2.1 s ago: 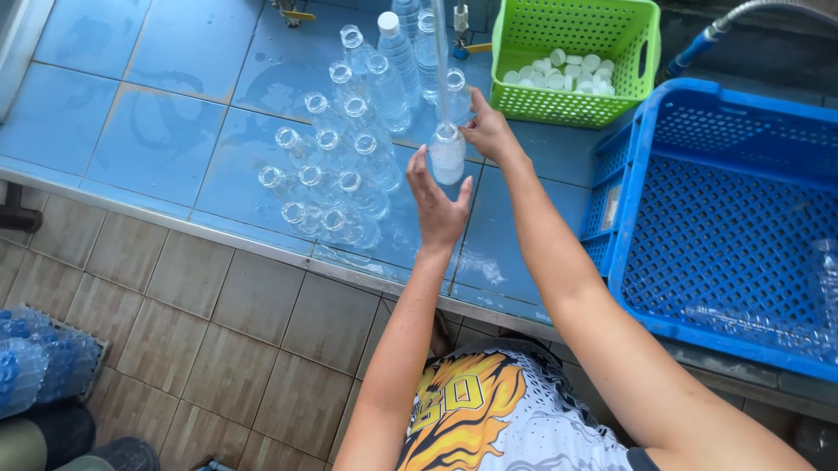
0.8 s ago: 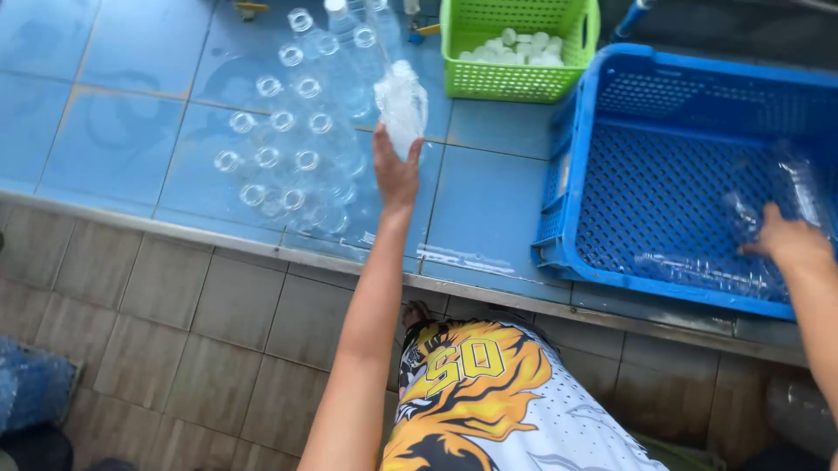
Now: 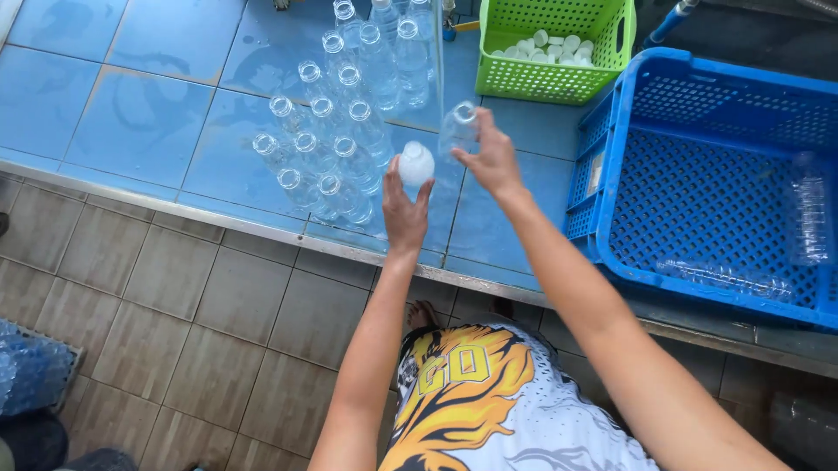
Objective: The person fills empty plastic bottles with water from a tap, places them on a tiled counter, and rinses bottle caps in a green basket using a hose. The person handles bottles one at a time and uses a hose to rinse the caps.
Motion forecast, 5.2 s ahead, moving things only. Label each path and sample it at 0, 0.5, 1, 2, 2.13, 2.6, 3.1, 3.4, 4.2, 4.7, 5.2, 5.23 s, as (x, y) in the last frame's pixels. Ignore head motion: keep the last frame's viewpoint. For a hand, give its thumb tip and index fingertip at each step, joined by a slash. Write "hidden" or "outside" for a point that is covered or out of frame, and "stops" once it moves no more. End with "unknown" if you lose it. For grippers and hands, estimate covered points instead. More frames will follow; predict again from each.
clear plastic bottle: (416, 170) (427, 184) (502, 140) (454, 61) stops
clear plastic bottle: (458, 132) (443, 123) (445, 123) (452, 124) (459, 133) (434, 129) (441, 152) (429, 161) (474, 176) (484, 106) (454, 100) (454, 99)
clear plastic bottle: (809, 212) (809, 212) (809, 212) hidden hidden outside outside (507, 146) (452, 132) (452, 136) (456, 126) (456, 127)
left hand: (432, 178)/(399, 155) (442, 192)/(411, 168) (489, 151)/(447, 127) (468, 139)/(436, 107) (474, 146)/(444, 115) (454, 149)/(416, 122) (459, 155)/(422, 127) (449, 170)/(413, 137) (493, 185)/(465, 149) (478, 146)/(433, 118) (469, 136)/(440, 108) (469, 136)/(439, 108)
right hand: (454, 148)/(473, 111) (444, 148)/(462, 104) (487, 161)/(510, 129) (461, 99)/(484, 76) (492, 152)/(513, 122) outside (836, 197)/(831, 224) (492, 178)/(523, 135) (476, 204)/(488, 158) (478, 134)/(495, 101) (462, 115)/(460, 96) (461, 116)/(459, 96)

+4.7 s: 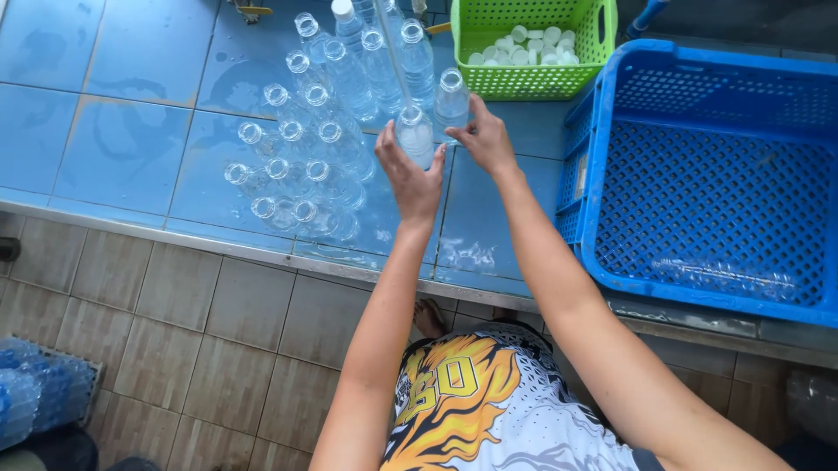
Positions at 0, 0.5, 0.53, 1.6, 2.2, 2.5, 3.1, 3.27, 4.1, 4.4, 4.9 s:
clear plastic bottle: (452, 101) (423, 95) (422, 95) hidden (389, 77) stops
clear plastic bottle: (415, 137) (419, 126) (420, 127) (395, 109) (375, 165) (376, 161) (377, 161) (378, 157) (376, 148) (376, 147) (374, 139)
clear plastic bottle: (721, 279) (721, 279) (721, 279) (725, 223) (409, 112) (406, 121) stops
yellow tap lever: (439, 29) (439, 29) (439, 29) (439, 29) (439, 29) (439, 29) (439, 29) (439, 29) (425, 14) stops
left hand: (444, 145)/(393, 121) (434, 135)/(401, 109) (434, 135)/(401, 109) (417, 134)/(384, 113) (394, 171)/(355, 147) (396, 169)/(358, 144) (397, 167)/(359, 143) (397, 164)/(359, 140) (394, 152)/(356, 130) (394, 152)/(356, 129) (393, 144)/(355, 123)
right hand: (446, 130)/(461, 96) (431, 112)/(427, 92) (431, 112)/(427, 92) (703, 232)/(705, 191) (394, 128)/(416, 85) (392, 131)/(413, 87) (439, 87)/(438, 68) (427, 59)/(433, 47) (433, 7)/outside (433, 10)/outside outside

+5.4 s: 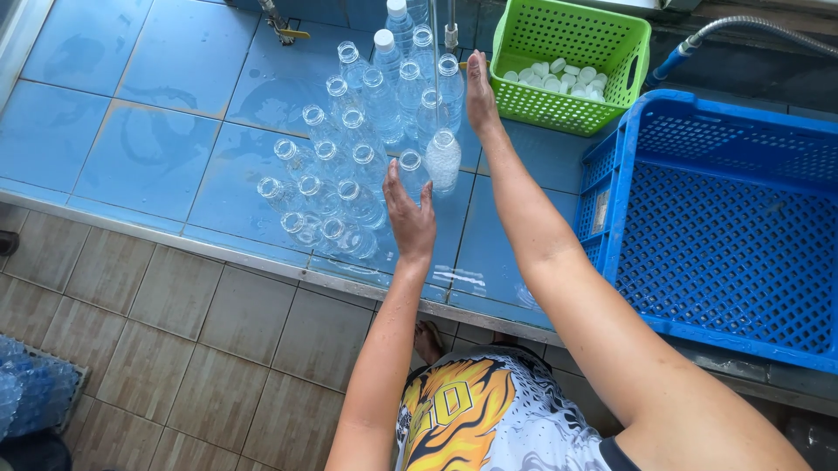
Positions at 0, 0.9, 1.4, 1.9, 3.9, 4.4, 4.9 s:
clear plastic bottle: (411, 178) (412, 177) (408, 171) (398, 142) hidden hidden hidden
flexible metal hose: (762, 24) (762, 24) (762, 24) (762, 24) hidden outside outside
left hand: (429, 182)/(393, 161) (430, 182)/(391, 162) (423, 191)/(395, 187) (419, 189)/(391, 170) unknown
right hand: (474, 59)/(477, 46) (477, 59)/(476, 57) (441, 181)/(456, 145) (434, 191)/(451, 158) unknown

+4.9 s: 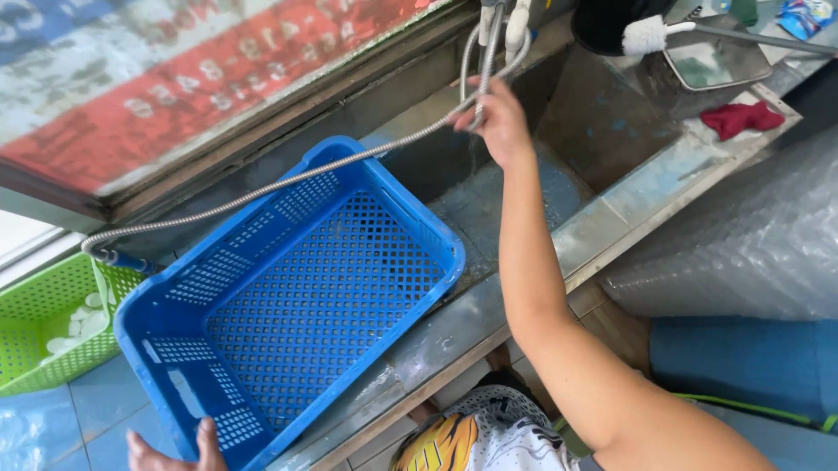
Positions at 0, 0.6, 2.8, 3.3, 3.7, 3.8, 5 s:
flexible metal hose: (327, 167) (335, 157) (395, 107) (353, 129) (262, 167) (220, 211) (204, 394)
right hand: (483, 93)/(472, 93) (493, 104)/(492, 114) (540, 92)/(534, 87) (414, 88)/(415, 92) (247, 124)/(242, 123) (191, 167)/(186, 168) (119, 366)/(119, 354)

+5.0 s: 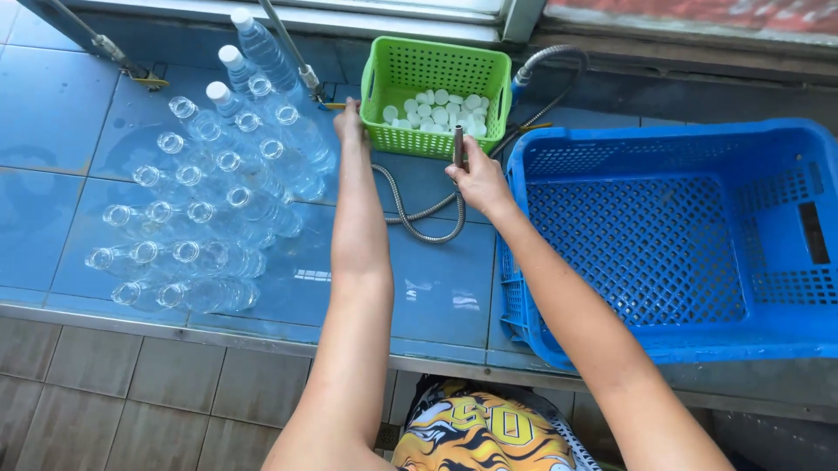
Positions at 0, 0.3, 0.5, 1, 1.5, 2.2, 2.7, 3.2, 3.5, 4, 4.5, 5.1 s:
blue plastic crate: (674, 242) (674, 242) (674, 242) (674, 242) (666, 238) (628, 219) (672, 235) (661, 209) stops
flexible metal hose: (419, 229) (420, 229) (414, 231) (414, 226) (369, 197) (427, 210) (396, 212) (369, 220) (361, 208) (362, 197) (354, 196) (360, 191)
yellow valve lever: (534, 127) (534, 127) (534, 127) (534, 127) (534, 127) (534, 127) (534, 127) (519, 117) (513, 111) (510, 104) (501, 109) (500, 102)
left hand: (349, 93)/(362, 98) (329, 79)/(345, 89) (330, 80)/(347, 89) (347, 99)/(352, 115) (471, 127)/(481, 141) (526, 197)/(516, 201) (481, 191)/(480, 208) (431, 185)/(435, 212) (431, 164)/(429, 182) (437, 144)/(430, 178) (436, 134)/(432, 161) (435, 121)/(435, 138)
right hand: (448, 167)/(455, 157) (455, 169)/(457, 159) (451, 166)/(454, 153) (446, 162)/(456, 144) (508, 169)/(512, 147) (835, 165)/outside (651, 82)/(643, 79) (524, 130)/(523, 120) (524, 119)/(516, 115) (517, 104)/(512, 107) (507, 107)/(508, 110) (513, 111)/(510, 108)

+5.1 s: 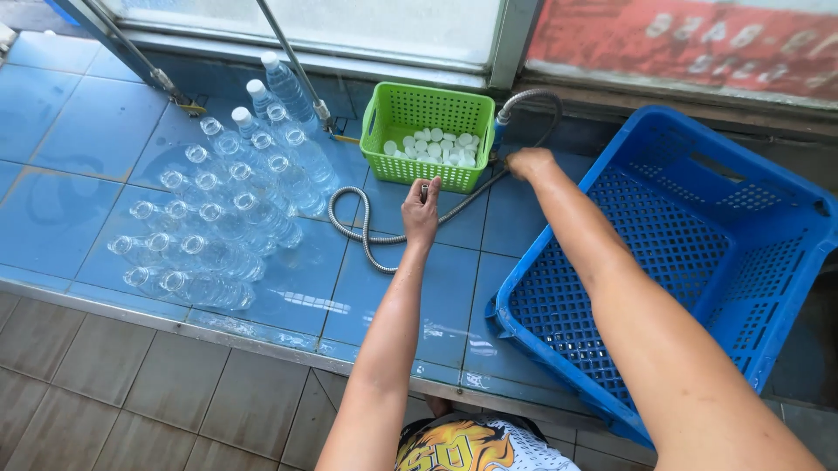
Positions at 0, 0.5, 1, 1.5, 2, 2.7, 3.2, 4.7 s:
yellow valve lever: (504, 162) (505, 162) (502, 165) (502, 165) (502, 168) (522, 158) stops
left hand: (437, 177)/(437, 192) (433, 174)/(430, 196) (433, 173)/(427, 199) (435, 173)/(430, 198) (438, 167)/(437, 186) (454, 155)/(448, 182) (450, 153)/(444, 173) (445, 182)/(442, 174)
right hand: (516, 171)/(514, 168) (514, 162)/(512, 168) (512, 162)/(511, 170) (513, 163)/(513, 170) (514, 165)/(513, 173) (518, 157)/(524, 156) stops

